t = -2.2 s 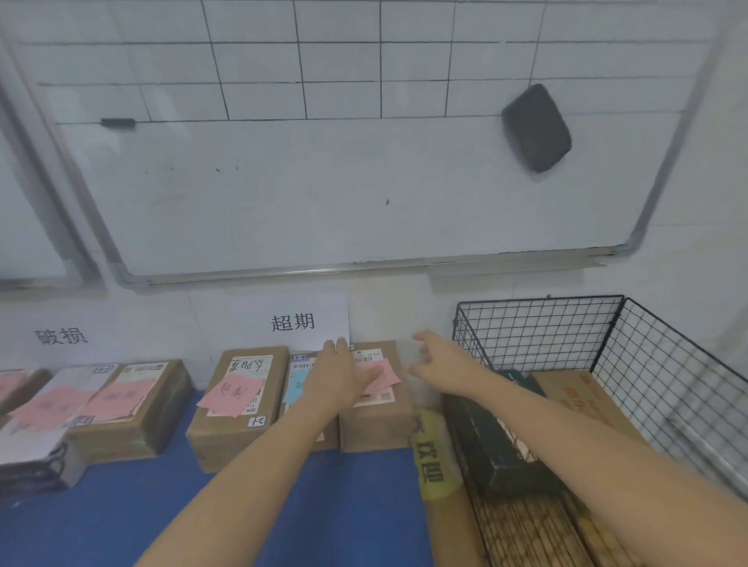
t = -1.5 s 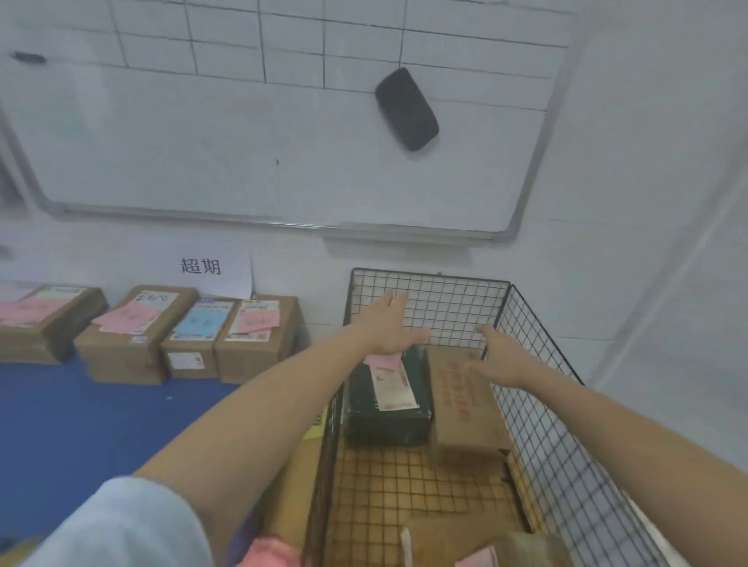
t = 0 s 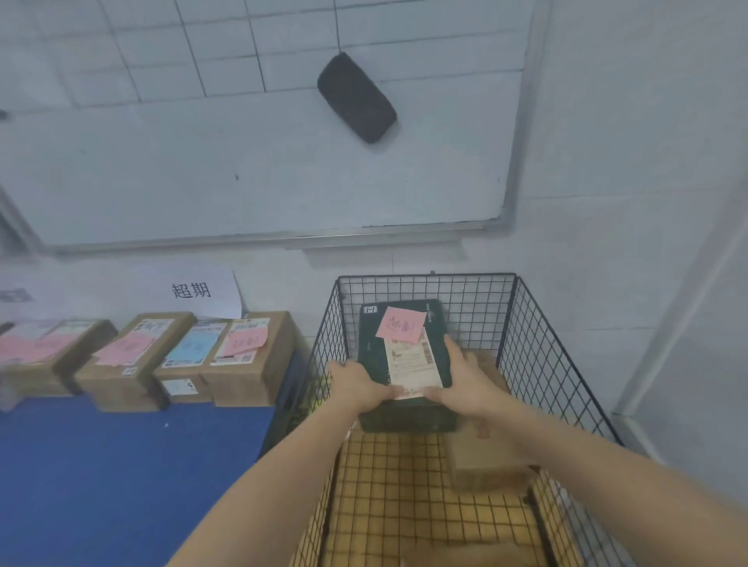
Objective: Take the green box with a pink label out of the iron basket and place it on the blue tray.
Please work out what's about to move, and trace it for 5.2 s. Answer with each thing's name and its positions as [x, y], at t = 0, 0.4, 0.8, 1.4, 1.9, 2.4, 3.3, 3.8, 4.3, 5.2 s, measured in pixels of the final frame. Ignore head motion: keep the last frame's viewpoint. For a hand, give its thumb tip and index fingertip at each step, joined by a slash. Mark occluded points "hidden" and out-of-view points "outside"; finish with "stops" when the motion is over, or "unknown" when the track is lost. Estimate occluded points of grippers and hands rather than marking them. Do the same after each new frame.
green box with pink label: [404, 364] [425, 336] [430, 332] [424, 338] [420, 332] [416, 327] [241, 291] [9, 414] [46, 406] [122, 438]
left hand: [404, 386]/[358, 363] [421, 371]/[368, 330] [430, 372]/[386, 334] [418, 367]/[386, 332] [412, 356]/[367, 309] [411, 349]/[376, 314] [138, 351]/[104, 287] outside outside outside
right hand: [421, 392]/[441, 330] [438, 376]/[458, 307] [457, 378]/[481, 302] [465, 368]/[486, 306] [456, 361]/[469, 296] [454, 359]/[467, 292] [215, 354]/[275, 250] outside outside/[11, 375] outside/[52, 406]

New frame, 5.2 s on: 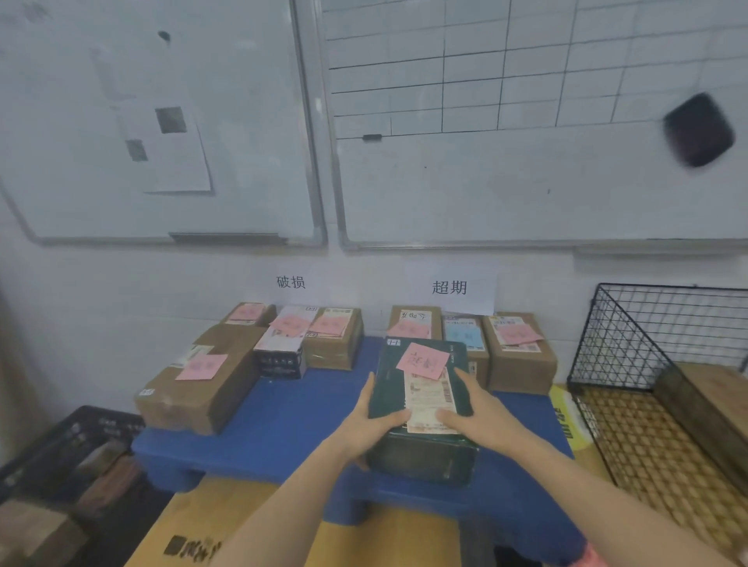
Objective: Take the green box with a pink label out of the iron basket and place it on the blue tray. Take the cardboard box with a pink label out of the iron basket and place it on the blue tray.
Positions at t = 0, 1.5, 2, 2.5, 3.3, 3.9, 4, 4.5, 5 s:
left hand: [413, 409]/[370, 371] [500, 334]/[484, 297] outside outside outside outside outside outside outside
right hand: [438, 413]/[452, 363] [567, 360]/[590, 301] outside outside outside outside outside outside outside

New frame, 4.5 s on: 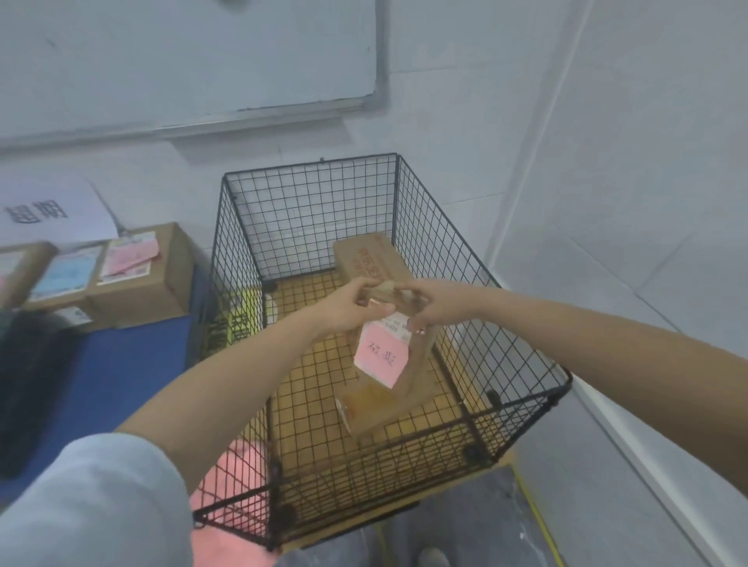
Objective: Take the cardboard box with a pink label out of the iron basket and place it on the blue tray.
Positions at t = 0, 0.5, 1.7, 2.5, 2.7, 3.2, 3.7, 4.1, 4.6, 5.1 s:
small cardboard box with pink label: [393, 339] [376, 279] [358, 246] [328, 241] [312, 235] [211, 256] outside outside outside outside
left hand: [394, 309]/[381, 285] [367, 306]/[329, 233] [369, 273]/[332, 223] [342, 253]/[300, 204] [329, 249]/[277, 196] [246, 268]/[154, 205] outside outside outside outside
right hand: [412, 326]/[390, 287] [383, 233]/[397, 205] [367, 244]/[381, 205] [366, 229]/[364, 172] [360, 224]/[356, 162] [286, 231]/[269, 152] outside outside outside outside

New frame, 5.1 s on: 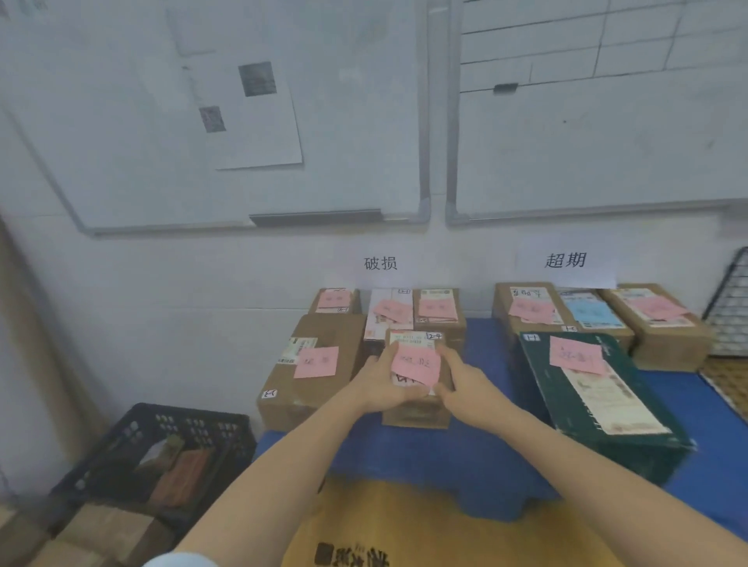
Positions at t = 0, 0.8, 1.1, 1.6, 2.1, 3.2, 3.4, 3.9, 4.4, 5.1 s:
small cardboard box with pink label: [416, 376] [389, 383] stops
left hand: [428, 389]/[395, 340] [401, 386]/[371, 342] [397, 387]/[367, 339] [389, 352]/[365, 316] [466, 318]/[450, 286] outside outside outside outside outside
right hand: [437, 381]/[435, 341] [394, 390]/[405, 349] [391, 391]/[403, 350] [402, 356]/[408, 313] [480, 321]/[479, 282] outside outside outside outside outside

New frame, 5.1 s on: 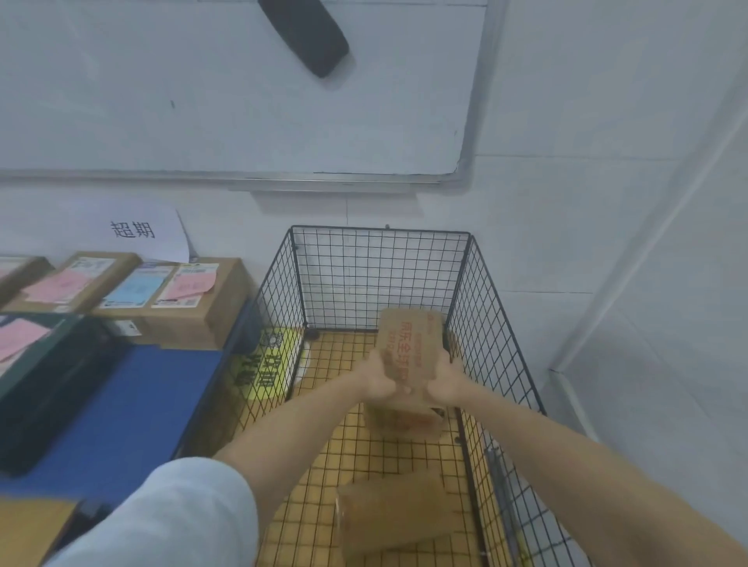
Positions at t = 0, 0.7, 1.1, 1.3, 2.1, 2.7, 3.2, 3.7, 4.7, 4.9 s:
long cardboard box with red print and pink label: [407, 372] [386, 318] [370, 317] [361, 307] [367, 314] [376, 301] [384, 297] [375, 288] [292, 231] [184, 229]
left hand: [412, 393]/[385, 351] [386, 342]/[368, 289] [386, 296]/[359, 281] [373, 288]/[343, 268] [382, 290]/[346, 261] [353, 285]/[345, 264] [379, 334]/[335, 259] [385, 351]/[340, 261] [259, 273]/[238, 184] [118, 270]/[120, 159]
right hand: [428, 385]/[438, 349] [393, 331]/[405, 295] [376, 305]/[391, 299] [380, 296]/[377, 280] [373, 307]/[382, 267] [385, 322]/[413, 281] [389, 335]/[414, 275] [373, 332]/[400, 267] [326, 216]/[381, 164] [224, 187]/[296, 133]

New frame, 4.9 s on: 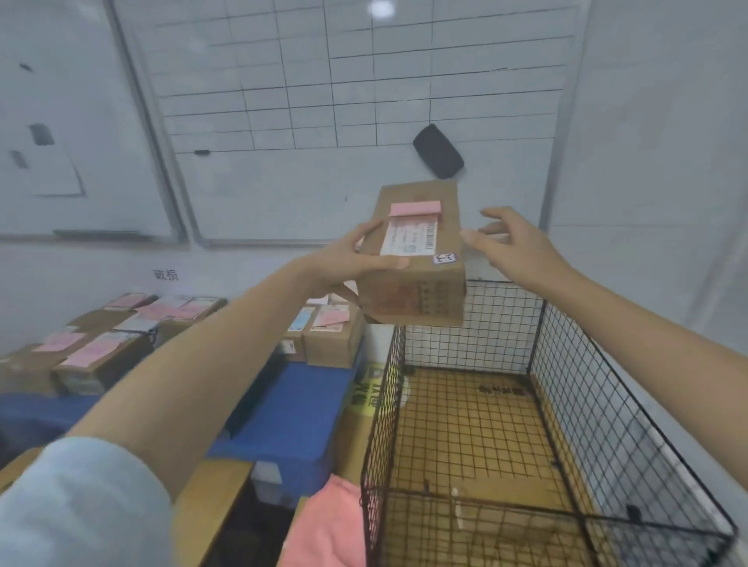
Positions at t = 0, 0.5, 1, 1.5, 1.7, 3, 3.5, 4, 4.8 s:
long cardboard box with red print and pink label: [414, 253] [299, 307] [286, 352] [288, 391] [292, 390] [282, 385] stops
left hand: [409, 262]/[385, 221] [288, 323]/[267, 277] [262, 373]/[265, 323] [258, 414]/[268, 360] [269, 419]/[281, 364] [262, 394]/[266, 326] [312, 337]/[316, 293] [463, 337]/[450, 296] [484, 442]/[471, 402]
right hand: [461, 227]/[479, 206] [321, 287]/[342, 256] [286, 341]/[306, 320] [286, 398]/[314, 367] [288, 402]/[312, 365] [281, 376]/[312, 348] [311, 331]/[337, 294] [473, 332]/[489, 290] [509, 428]/[500, 390]

